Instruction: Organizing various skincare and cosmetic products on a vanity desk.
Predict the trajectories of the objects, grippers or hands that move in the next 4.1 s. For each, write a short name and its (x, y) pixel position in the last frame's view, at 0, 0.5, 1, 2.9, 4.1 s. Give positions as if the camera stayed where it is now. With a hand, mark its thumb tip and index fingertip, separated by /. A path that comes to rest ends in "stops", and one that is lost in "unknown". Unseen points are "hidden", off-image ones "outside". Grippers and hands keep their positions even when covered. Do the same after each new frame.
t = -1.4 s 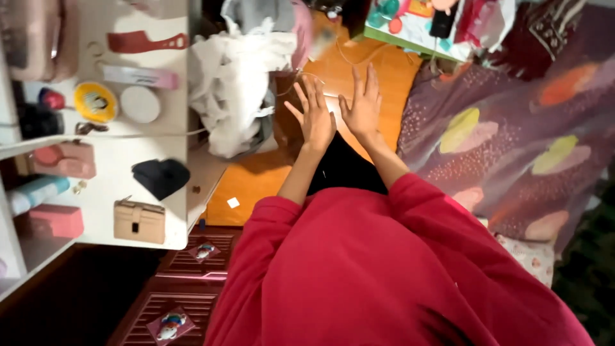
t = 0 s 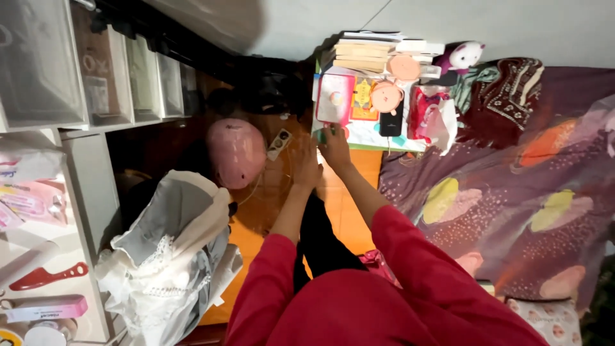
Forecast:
green translucent bottle: (327, 136) (280, 140) (105, 260) outside outside
left hand: (319, 165)/(312, 135) (273, 203)/(249, 165) outside outside outside
right hand: (319, 143)/(321, 129) (267, 155)/(260, 134) outside outside outside

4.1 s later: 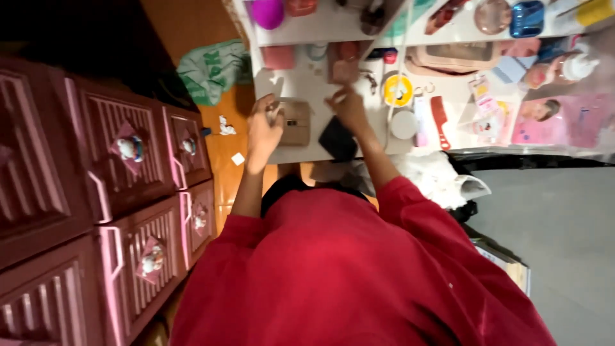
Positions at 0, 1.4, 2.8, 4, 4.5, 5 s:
beige wallet: (292, 123) (260, 79) (293, 62) stops
long white and pink box: (421, 123) (421, 123) (353, 106) (326, 54) (326, 54) (355, 58)
left hand: (278, 111)/(270, 97) (264, 87)/(252, 81) (351, 118)/(352, 104) (352, 99)/(356, 73) (346, 95)/(348, 79) (344, 92)/(344, 79)
right hand: (326, 100)/(335, 92) (287, 125)/(292, 109) (335, 132)/(348, 122) (440, 92)/(460, 93) unknown

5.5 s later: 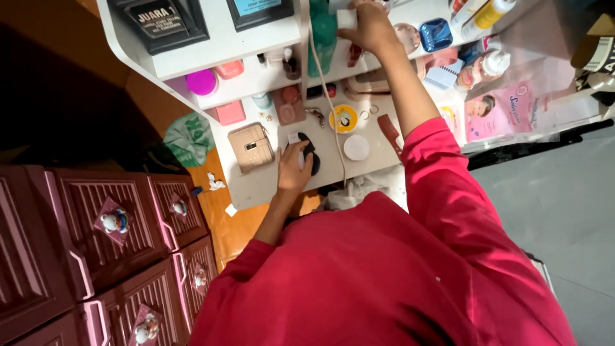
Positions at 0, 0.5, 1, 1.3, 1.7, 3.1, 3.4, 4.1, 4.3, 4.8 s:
long white and pink box: (296, 146) (299, 149) (299, 151) (304, 152) (307, 152) (311, 157) stops
small white box: (347, 19) hidden hidden hidden hidden hidden hidden (366, 22) stops
left hand: (311, 154)/(307, 143) (310, 154)/(307, 143) (311, 156)/(307, 145) (309, 154)/(306, 142) (310, 155)/(307, 142) (297, 123)/(289, 108) (292, 101)/(284, 84) (309, 95)/(306, 77) (358, 95)/(365, 81) outside
right hand: (338, 31)/(350, 5) (358, 18)/(366, 12) outside (362, 5)/outside (338, 39)/(344, 9) outside (343, 3)/outside (349, 22)/(356, 5) (408, 46)/(413, 37) (553, 62)/(560, 55)

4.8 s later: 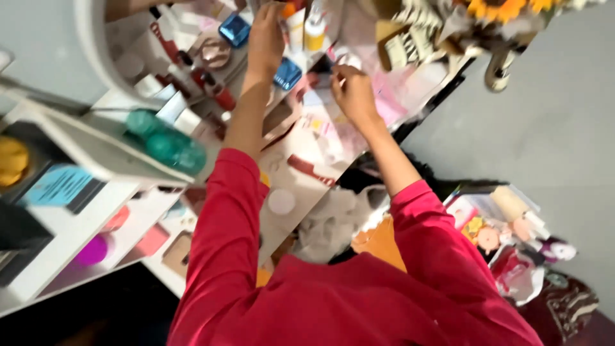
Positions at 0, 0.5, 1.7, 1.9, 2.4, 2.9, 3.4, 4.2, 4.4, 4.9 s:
yellow and white spray bottle: (314, 31) (314, 31) (313, 25) (312, 29) (337, 46) (354, 122) (346, 160) (350, 141) (339, 137) (355, 94)
white bottle with orange cap: (286, 13) outside outside (290, 7) (298, 29) stops
left hand: (275, 25)/(282, 3) outside outside outside (343, 32)/(340, 14) (354, 95)/(350, 82) (346, 134)/(344, 116) (362, 165)/(371, 153) (367, 161)/(348, 142) (346, 127)/(328, 111)
right hand: (333, 75)/(334, 67) (344, 19)/(343, 11) (318, 9)/outside (314, 15)/outside (336, 54)/(347, 14) (346, 127)/(357, 99) (340, 158)/(340, 145) (355, 150)/(340, 102) (344, 149)/(338, 112) (355, 109)/(362, 85)

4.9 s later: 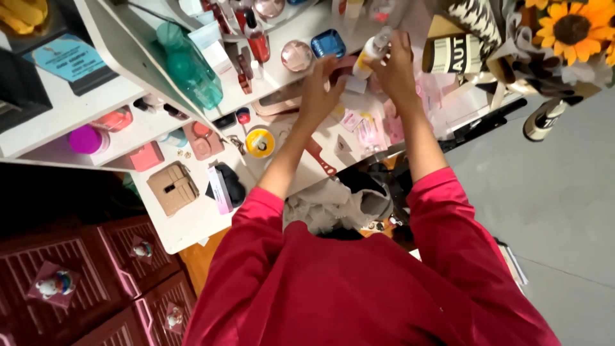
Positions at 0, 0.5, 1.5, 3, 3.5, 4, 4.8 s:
yellow and white spray bottle: (371, 56) (396, 38) (397, 12) (390, 1) stops
blue square jar: (328, 45) (328, 45) (328, 45) (328, 45) (328, 45) (328, 42) (330, 33)
round rose-gold jar: (296, 56) (296, 56) (296, 56) (296, 56) (296, 56) (299, 53) (306, 48)
right hand: (362, 61)/(378, 38) (401, 35)/(422, 7) (420, 12)/outside (409, 15)/outside (410, 17)/outside (328, 43)/(341, 21) (343, 41)/(330, 28)

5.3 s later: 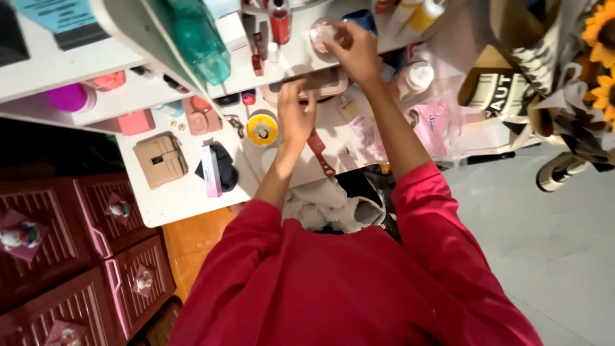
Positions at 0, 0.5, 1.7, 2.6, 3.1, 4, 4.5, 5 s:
small white box: (232, 32) (232, 32) (231, 34) (209, 34) (209, 34) (209, 34) hidden hidden
round rose-gold jar: (326, 36) hidden (255, 45) stops
small white-capped bottle: (273, 52) (273, 52) hidden (282, 51) (271, 49) (249, 54) hidden hidden
dark red lip tint tube: (258, 55) (258, 55) (258, 55) (257, 63) (255, 62) (238, 51) hidden hidden
red bottle with black cap: (280, 22) (292, 22) hidden (236, 29) (236, 29) (236, 29) hidden hidden
left hand: (313, 94)/(306, 79) (260, 111)/(251, 103) (260, 109)/(247, 91) (250, 74)/(246, 69) (255, 69)/(252, 66) (251, 94)/(244, 82) (235, 119)/(228, 105) (232, 125)/(228, 112)
right hand: (324, 40)/(333, 27) outside/(287, 0) (232, 52)/(222, 19) (273, 62)/(277, 47) (269, 58)/(270, 46) (258, 70)/(259, 57) (199, 54)/(220, 48) unknown

